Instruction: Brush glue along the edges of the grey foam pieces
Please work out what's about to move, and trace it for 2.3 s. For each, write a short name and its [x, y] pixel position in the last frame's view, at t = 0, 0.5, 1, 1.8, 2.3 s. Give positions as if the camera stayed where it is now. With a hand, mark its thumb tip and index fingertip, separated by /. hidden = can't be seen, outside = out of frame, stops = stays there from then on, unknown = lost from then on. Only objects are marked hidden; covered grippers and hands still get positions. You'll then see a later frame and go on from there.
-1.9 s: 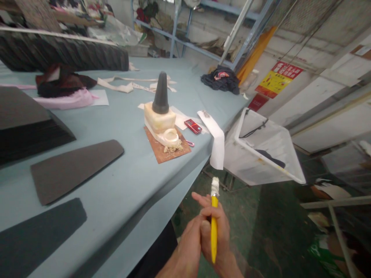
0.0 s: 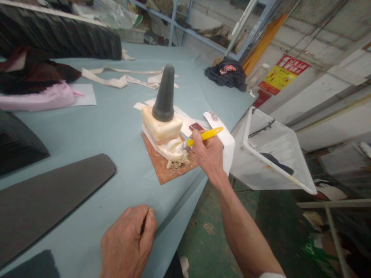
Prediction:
right hand: [192, 131]/[192, 145] [200, 129]/[194, 139] [202, 131]/[197, 140] [197, 129]/[195, 141] unknown

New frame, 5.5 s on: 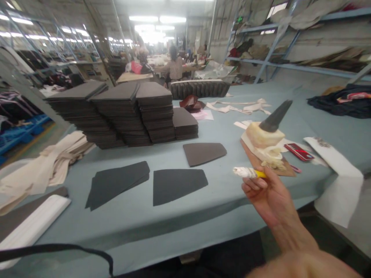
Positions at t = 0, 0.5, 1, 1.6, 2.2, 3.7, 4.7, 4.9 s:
yellow-handled glue brush: [258, 175] [278, 164] [236, 143] [213, 148] [209, 150] [243, 142] [196, 132] [198, 132]
right hand: [261, 163]/[258, 172] [287, 150]/[279, 160] [240, 136]/[235, 143] [209, 145]/[210, 151] [203, 149]/[205, 154] [238, 139]/[241, 144] [191, 130]/[192, 135] [192, 130]/[194, 136]

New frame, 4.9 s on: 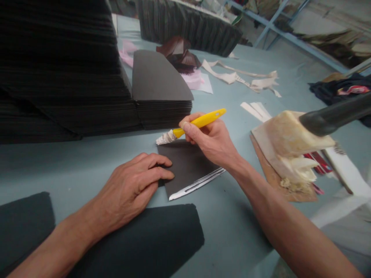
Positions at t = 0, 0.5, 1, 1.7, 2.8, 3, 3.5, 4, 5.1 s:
yellow-handled glue brush: [191, 126] [228, 127] [253, 131] [222, 131] [200, 137] [203, 137] [231, 138] [280, 146] [292, 178]
left hand: [156, 175]/[173, 179] [156, 176]/[172, 179] [156, 174]/[172, 178] [156, 174]/[171, 178] [159, 176]/[172, 179] [159, 176]/[172, 179] [159, 175]/[173, 177] [157, 177]/[171, 176] [161, 177]/[169, 172]
right hand: [179, 121]/[181, 130] [222, 122]/[217, 129] [247, 126]/[243, 133] [216, 118]/[214, 130] [187, 136]/[187, 137] [190, 137]/[191, 137] [220, 137]/[220, 138] [281, 139]/[266, 140] [288, 171]/[280, 170]

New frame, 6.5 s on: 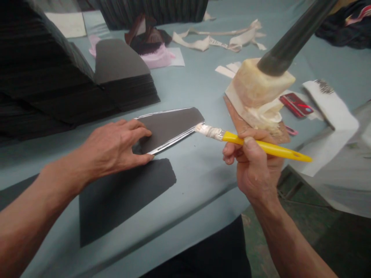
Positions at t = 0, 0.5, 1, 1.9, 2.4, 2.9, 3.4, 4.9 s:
yellow-handled glue brush: [251, 143] [254, 147] [257, 150] [347, 182] [345, 197] hidden hidden hidden
grey tapered foam piece: [168, 128] [169, 127] [169, 129] [154, 118] [69, 103] hidden hidden hidden
left hand: [152, 156]/[150, 137] [155, 151]/[149, 140] [152, 152]/[153, 142] [127, 128]/[126, 120] unknown
right hand: [244, 136]/[239, 139] [246, 140]/[241, 143] [252, 143]/[245, 144] [323, 171]/[321, 171] [282, 175]/[293, 195] unknown

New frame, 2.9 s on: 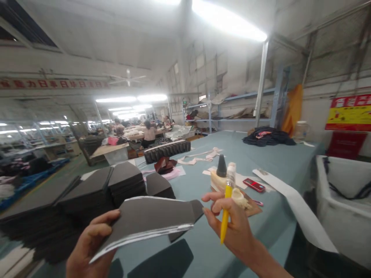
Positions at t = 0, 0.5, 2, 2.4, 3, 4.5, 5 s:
yellow-handled glue brush: [227, 202] [242, 194] outside outside [200, 256] [200, 243] [192, 227]
grey tapered foam piece: [150, 219] [162, 181] outside outside outside outside [155, 269]
left hand: [122, 227]/[110, 229] [135, 197]/[122, 202] outside outside outside unknown
right hand: [207, 205]/[214, 213] [217, 198]/[230, 206] outside outside [188, 277]/[195, 273] [191, 257]/[192, 254] [184, 237]/[187, 233]

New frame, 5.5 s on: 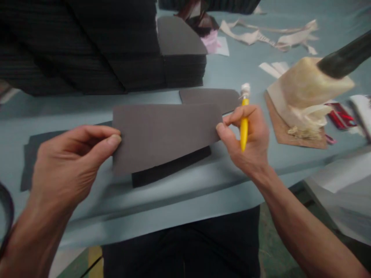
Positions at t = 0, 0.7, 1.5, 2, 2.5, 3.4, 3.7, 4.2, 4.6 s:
yellow-handled glue brush: [245, 117] [227, 131] [223, 134] [224, 130] stops
grey tapered foam piece: [166, 134] [171, 150] [170, 152] [168, 150] [168, 151] stops
left hand: [120, 138]/[118, 134] [132, 158]/[135, 159] [135, 163]/[135, 163] [134, 161]/[134, 161] [134, 162]/[134, 161] [135, 165]/[134, 165] [136, 166]/[135, 166] [139, 167]/[137, 166] [142, 168]/[139, 166]
right hand: [218, 126]/[228, 125] [209, 141]/[218, 140] [204, 147]/[216, 139] [205, 142]/[212, 139] [204, 143]/[214, 139] [205, 146]/[216, 140] [206, 145]/[216, 140] [204, 145]/[215, 141] [202, 143]/[215, 140]

